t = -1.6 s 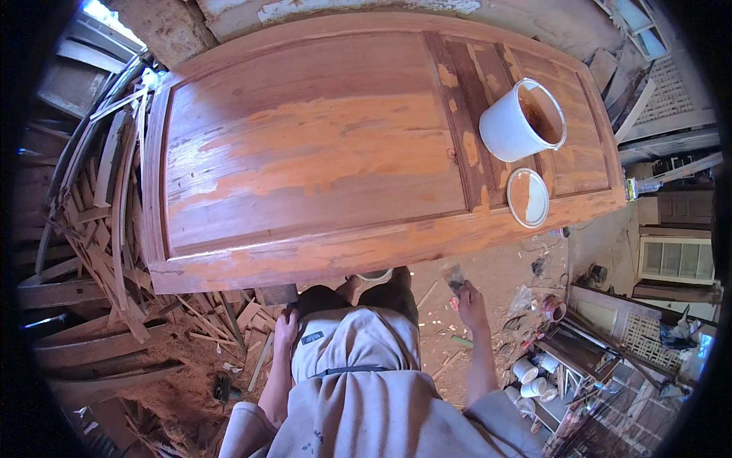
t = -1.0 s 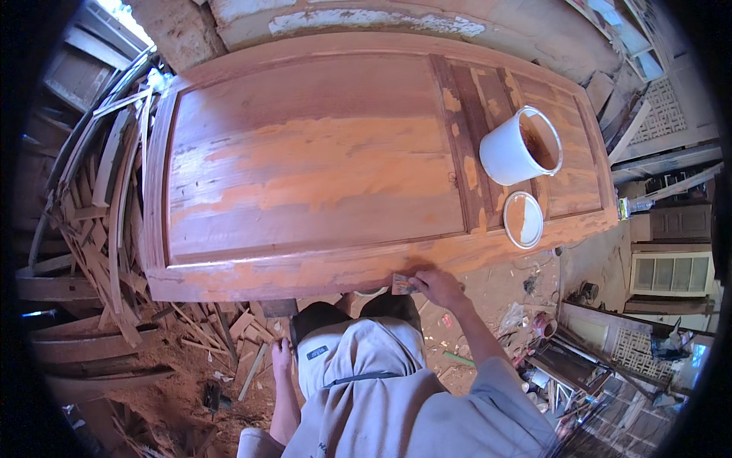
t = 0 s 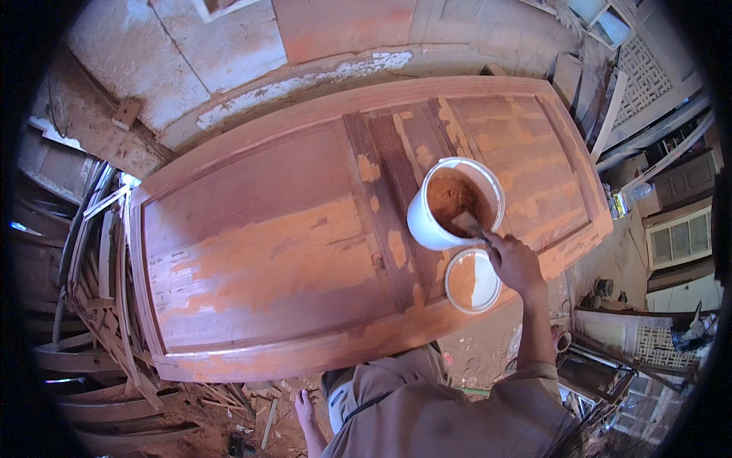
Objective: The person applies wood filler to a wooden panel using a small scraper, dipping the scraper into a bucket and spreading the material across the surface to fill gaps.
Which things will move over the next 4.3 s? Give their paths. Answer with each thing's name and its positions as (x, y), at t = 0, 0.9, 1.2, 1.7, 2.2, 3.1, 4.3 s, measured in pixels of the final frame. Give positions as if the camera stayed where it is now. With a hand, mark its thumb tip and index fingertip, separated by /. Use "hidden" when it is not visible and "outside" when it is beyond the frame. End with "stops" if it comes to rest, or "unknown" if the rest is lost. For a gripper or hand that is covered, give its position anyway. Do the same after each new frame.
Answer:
small metal scraper with dark handle: (475, 231) (452, 211) (450, 183) (440, 189) (443, 189) (482, 214) (442, 262)
left hand: (301, 389)/(305, 389) (314, 387)/(314, 384) (312, 389)/(314, 386) (315, 390)/(316, 389) (315, 382)/(314, 381) (307, 387)/(317, 385) (320, 391)/(320, 391)
right hand: (493, 246)/(491, 226) (471, 230)/(462, 208) (461, 204)/(452, 180) (459, 209)/(451, 195) (454, 203)/(453, 196) (502, 216)/(495, 220) (443, 268)/(442, 247)

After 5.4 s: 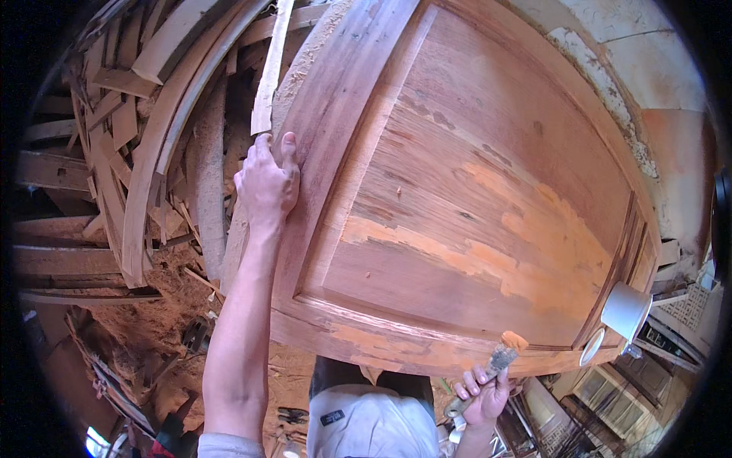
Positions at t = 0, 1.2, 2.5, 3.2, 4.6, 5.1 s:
small metal scraper with dark handle: (489, 370) (468, 260) (458, 252) (480, 280) (524, 264) (514, 249)
right hand: (509, 368)/(494, 363) (460, 274)/(476, 247) (455, 264)/(465, 243) (475, 278)/(482, 258) (522, 274)/(530, 258) (513, 263)/(511, 247)

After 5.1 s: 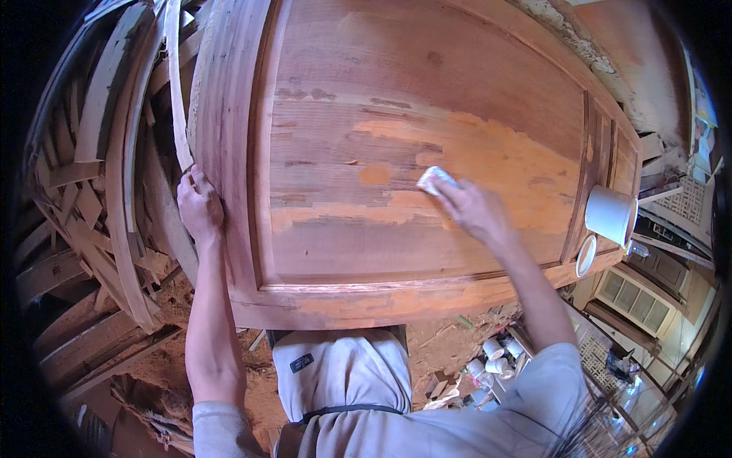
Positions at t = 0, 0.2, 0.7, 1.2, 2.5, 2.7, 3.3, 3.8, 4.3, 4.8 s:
small metal scraper with dark handle: (440, 185) (498, 198) (396, 233) (388, 226) (338, 213) (330, 214) (423, 206) (379, 221) (351, 228) (330, 224)
left hand: (195, 170)/(193, 173) (192, 174)/(192, 179) (197, 172)/(196, 179) (198, 176)/(199, 184) stops
right hand: (443, 199)/(438, 184) (496, 208)/(492, 194) (393, 237)/(404, 214) (384, 236)/(396, 212) (331, 224)/(341, 199) (323, 226)/(329, 199) (424, 217)/(420, 200) (372, 229)/(383, 205) (347, 237)/(359, 210) (325, 234)/(335, 209)

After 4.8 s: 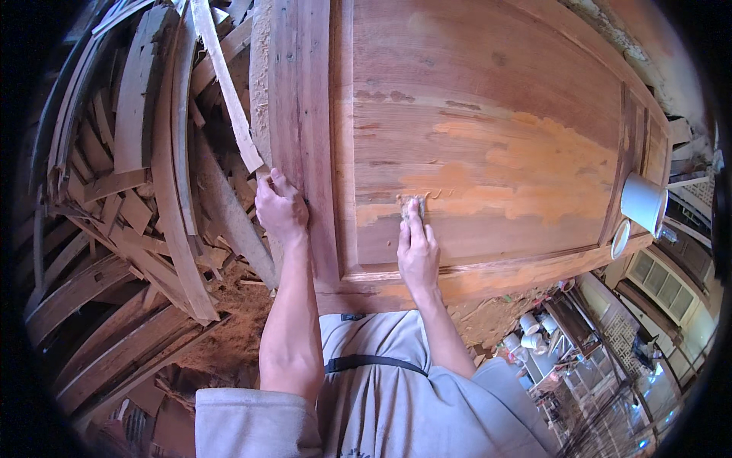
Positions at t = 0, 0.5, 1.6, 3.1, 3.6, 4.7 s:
small metal scraper with dark handle: (412, 214) (462, 202) (377, 214) (433, 200) (382, 207) (405, 207)
right hand: (408, 223)/(416, 199) (463, 215)/(458, 195) (372, 230)/(378, 205) (442, 213)/(435, 193) (377, 219)/(384, 189) (398, 218)/(403, 192)

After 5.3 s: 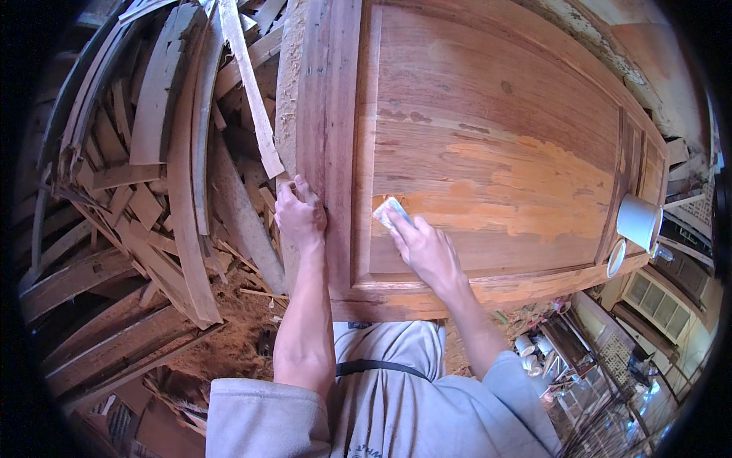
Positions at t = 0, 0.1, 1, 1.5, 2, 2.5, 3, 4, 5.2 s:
small metal scraper with dark handle: (395, 216) (391, 207) (413, 215) (414, 189) (393, 184) (451, 201) (411, 209) (394, 173) (402, 150)
right hand: (403, 232)/(399, 209) (394, 224)/(388, 202) (411, 215)/(419, 189) (411, 204)/(417, 183) (398, 197)/(393, 179) (448, 210)/(447, 193) (405, 218)/(407, 196) (388, 182)/(399, 156) (401, 157)/(400, 147)

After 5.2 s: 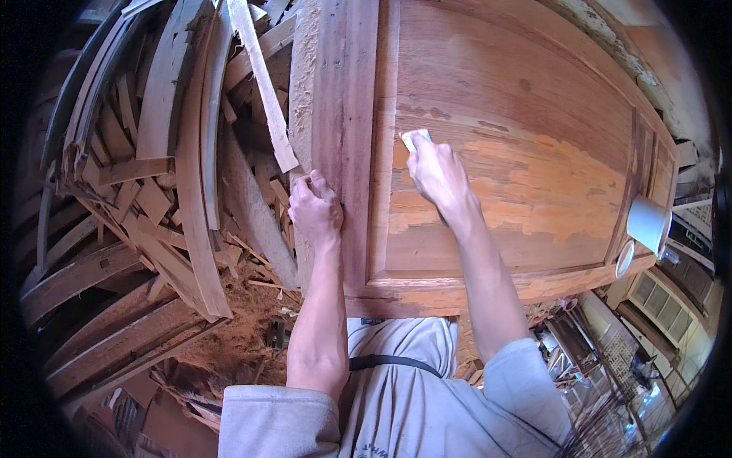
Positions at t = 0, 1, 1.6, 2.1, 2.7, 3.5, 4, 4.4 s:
small metal scraper with dark handle: (419, 145) (415, 209) (433, 163) (412, 155) (462, 178) (444, 186) (448, 194) (461, 200)
right hand: (418, 153)/(416, 142) (417, 212)/(416, 193) (426, 175)/(433, 151) (415, 172)/(414, 152) (462, 186)/(460, 167) (438, 196)/(445, 173) (445, 202)/(453, 180) (455, 208)/(464, 185)

